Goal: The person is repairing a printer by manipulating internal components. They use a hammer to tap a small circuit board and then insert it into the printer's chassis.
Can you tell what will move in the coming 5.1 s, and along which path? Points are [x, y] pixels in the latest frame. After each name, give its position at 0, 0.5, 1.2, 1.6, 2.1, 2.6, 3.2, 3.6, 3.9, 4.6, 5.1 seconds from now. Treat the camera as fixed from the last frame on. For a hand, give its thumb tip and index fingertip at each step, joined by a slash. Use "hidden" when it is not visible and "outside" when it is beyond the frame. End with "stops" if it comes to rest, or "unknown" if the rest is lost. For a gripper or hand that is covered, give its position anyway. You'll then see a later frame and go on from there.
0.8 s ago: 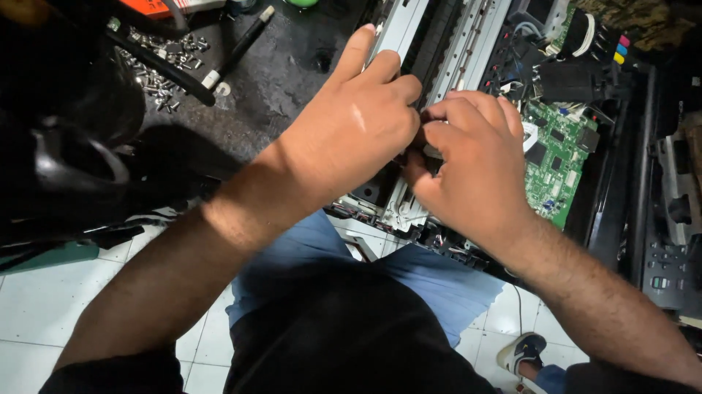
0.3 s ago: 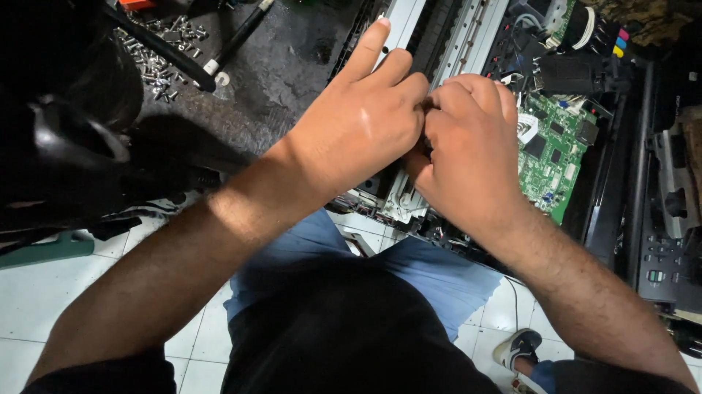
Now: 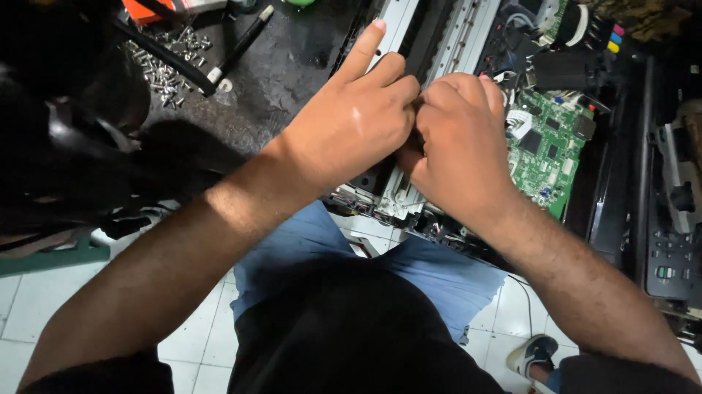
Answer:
open printer chassis with green circuit board: [483, 85] [483, 85] [483, 85] [483, 85] [483, 85] [483, 85] [483, 85] [483, 85] [457, 121] [460, 165] [449, 160]
left hand: [388, 86]/[387, 117] [301, 282]/[311, 263] [262, 307]/[284, 267] [261, 306]/[281, 267] [260, 307]/[279, 267] [265, 303]/[282, 263] [273, 273]/[284, 249] [436, 91]/[401, 61] [389, 16]/[358, 12] [448, 22]/[429, 18] [486, 12]/[486, 12]
right hand: [413, 144]/[427, 142] [537, 217]/[552, 165] [596, 295]/[567, 274] [600, 276]/[601, 242] [544, 233]/[553, 223] [525, 234]/[537, 214] [620, 228]/[611, 196] [625, 192]/[579, 169] [602, 201]/[572, 178] [548, 349]/[523, 293] [536, 357]/[484, 295]

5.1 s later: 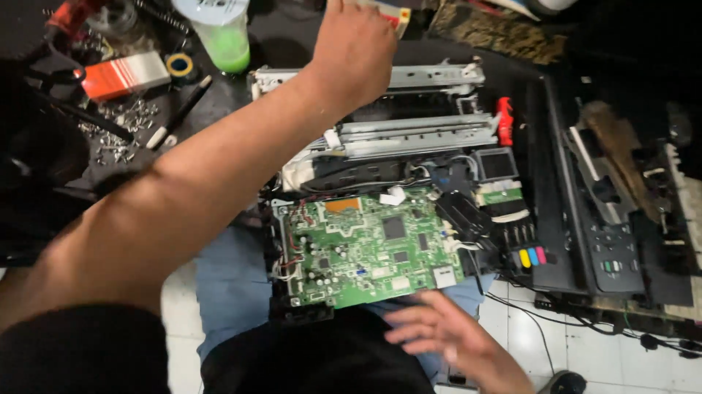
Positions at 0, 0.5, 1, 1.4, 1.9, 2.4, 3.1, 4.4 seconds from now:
left hand: [374, 53]/[376, 54] [321, 162]/[304, 147] [300, 145]/[300, 166] [305, 156]/[309, 169] [309, 148]/[307, 171] [309, 159]/[314, 171] [309, 148]/[310, 166] [306, 149]/[308, 165]
right hand: [447, 346]/[411, 296] [449, 266]/[437, 228] [348, 160]/[347, 152] [354, 164]/[356, 162] [355, 170]/[366, 173] [352, 168]/[363, 175] [348, 144]/[347, 152] [351, 165]/[355, 166]

